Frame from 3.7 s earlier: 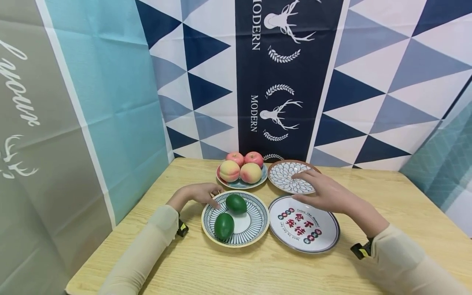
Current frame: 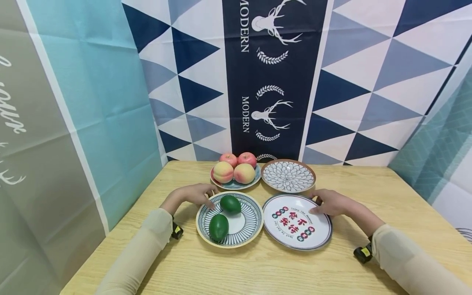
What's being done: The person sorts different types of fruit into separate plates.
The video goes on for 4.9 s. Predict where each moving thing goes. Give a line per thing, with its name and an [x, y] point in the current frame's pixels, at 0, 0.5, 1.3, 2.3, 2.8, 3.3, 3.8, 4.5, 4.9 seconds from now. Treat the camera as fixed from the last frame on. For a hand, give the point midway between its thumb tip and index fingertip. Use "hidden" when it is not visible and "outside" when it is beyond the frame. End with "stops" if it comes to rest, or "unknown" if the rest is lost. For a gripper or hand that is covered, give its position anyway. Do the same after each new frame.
yellow-pink peach: [223, 171] [223, 171] [223, 171] [223, 171] [223, 171] [225, 171] [225, 171] [227, 163] [238, 160]
left hand: [224, 203] [218, 194] [226, 174] [233, 161] [237, 165] [239, 170] [239, 170] [240, 162] [251, 160]

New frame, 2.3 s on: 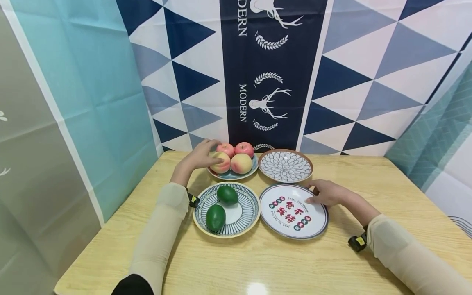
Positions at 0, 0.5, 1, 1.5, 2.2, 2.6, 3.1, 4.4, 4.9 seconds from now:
yellow-pink peach: [220, 162] [220, 162] [222, 162] [222, 162] [224, 154] [236, 151] [262, 161] [308, 193] [315, 196]
left hand: [230, 152] [234, 156] [236, 162] [236, 161] [237, 154] [248, 152] [273, 163] [312, 197] [317, 198]

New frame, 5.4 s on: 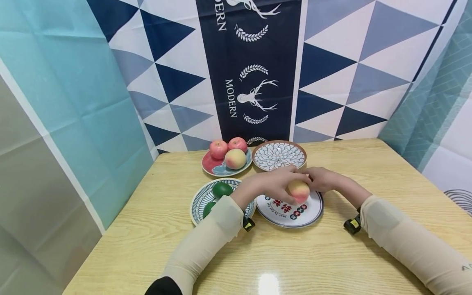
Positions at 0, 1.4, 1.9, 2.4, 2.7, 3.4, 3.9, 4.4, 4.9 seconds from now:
yellow-pink peach: [297, 192] [296, 196] [273, 198] stops
left hand: [313, 195] [312, 198] [311, 195] [303, 182] [291, 165] [269, 154] [262, 154] [254, 157] [253, 158]

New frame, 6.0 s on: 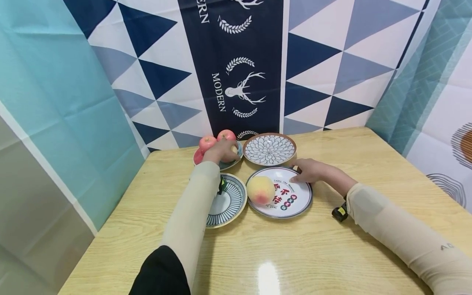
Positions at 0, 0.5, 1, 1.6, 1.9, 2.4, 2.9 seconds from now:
yellow-pink peach: [231, 152] [231, 152] [232, 152] [239, 152] [246, 149] [258, 151] [271, 155]
left hand: [247, 154] [247, 154] [247, 154] [255, 153] [262, 151] [275, 153] [287, 159]

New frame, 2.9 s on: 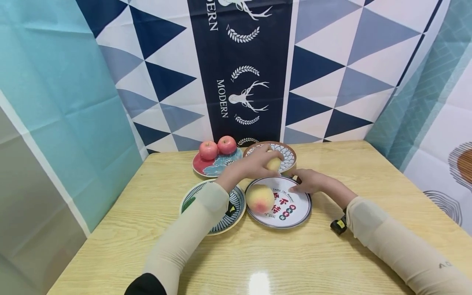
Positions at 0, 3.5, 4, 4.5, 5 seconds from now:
yellow-pink peach: [272, 162] [289, 194] stops
left hand: [289, 167] [296, 175] [260, 150] [250, 147] [250, 147]
right hand: [296, 185] [297, 183] [298, 184] [300, 183] [305, 171]

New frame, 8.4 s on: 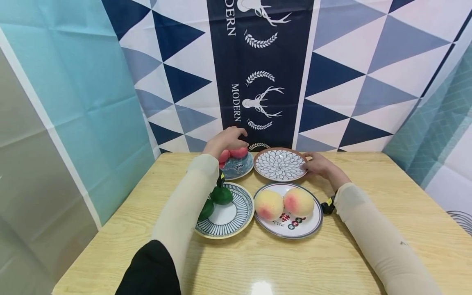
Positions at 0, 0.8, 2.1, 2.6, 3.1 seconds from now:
left hand: [255, 140] [253, 144] [254, 153] [256, 155] [258, 155]

